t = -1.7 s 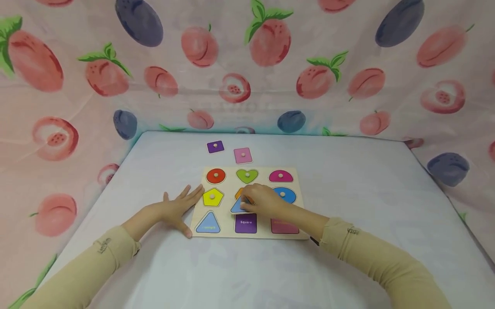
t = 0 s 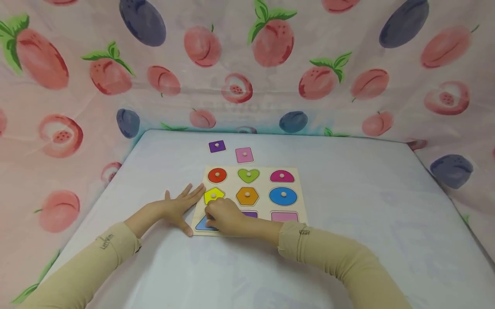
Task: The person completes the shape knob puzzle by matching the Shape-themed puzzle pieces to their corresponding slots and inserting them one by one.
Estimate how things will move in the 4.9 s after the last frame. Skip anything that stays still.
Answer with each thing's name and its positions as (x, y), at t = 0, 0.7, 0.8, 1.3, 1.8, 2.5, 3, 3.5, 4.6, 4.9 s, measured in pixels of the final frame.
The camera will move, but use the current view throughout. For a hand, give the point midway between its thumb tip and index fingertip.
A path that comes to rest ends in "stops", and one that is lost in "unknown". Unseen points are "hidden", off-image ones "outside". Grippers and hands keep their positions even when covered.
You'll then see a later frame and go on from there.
right hand: (208, 223) (209, 222) (208, 222) (207, 222) (209, 224) (210, 215) (214, 195) (214, 178) (211, 150) (218, 148)

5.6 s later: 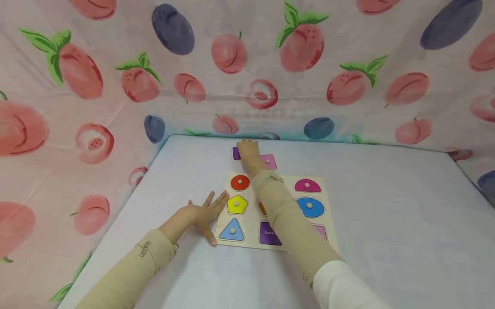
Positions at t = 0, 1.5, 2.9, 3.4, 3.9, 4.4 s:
purple square puzzle piece: (241, 153) (260, 155) (272, 176) (273, 192) (273, 206) (272, 218)
right hand: (242, 148) (260, 151) (273, 174) (274, 190) (274, 205) (273, 217)

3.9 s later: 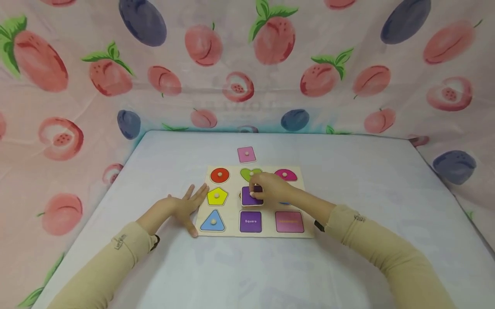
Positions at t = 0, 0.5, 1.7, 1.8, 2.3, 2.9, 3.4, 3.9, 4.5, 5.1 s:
purple square puzzle piece: (252, 196) (251, 208) (251, 221) stops
right hand: (253, 195) (252, 207) (251, 220) (251, 221) (250, 221) (251, 222) (252, 200) (249, 173) (246, 159) (247, 152)

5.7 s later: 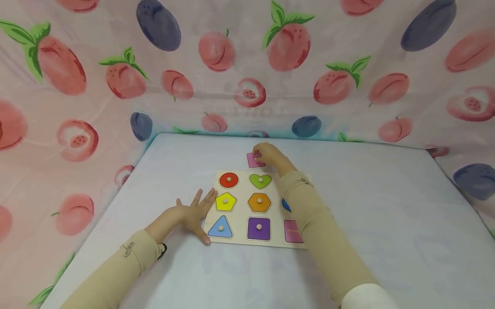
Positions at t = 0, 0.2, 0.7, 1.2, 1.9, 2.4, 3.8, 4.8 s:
pink rectangle puzzle piece: (256, 160) (256, 160) (256, 159) (258, 160) (262, 161) (259, 161) (275, 175) (282, 194)
right hand: (255, 158) (257, 158) (257, 160) (259, 160) (264, 160) (262, 160) (274, 173) (281, 193)

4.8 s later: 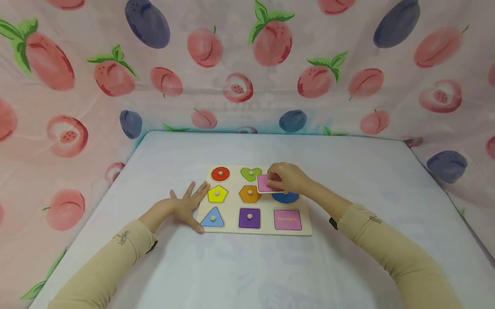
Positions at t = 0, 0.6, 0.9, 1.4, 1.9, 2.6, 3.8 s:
pink rectangle puzzle piece: (270, 183) (281, 197) (285, 205) (286, 205) (287, 208) (287, 216) (287, 219)
right hand: (270, 183) (281, 195) (284, 202) (285, 204) (287, 207) (287, 216) (286, 220)

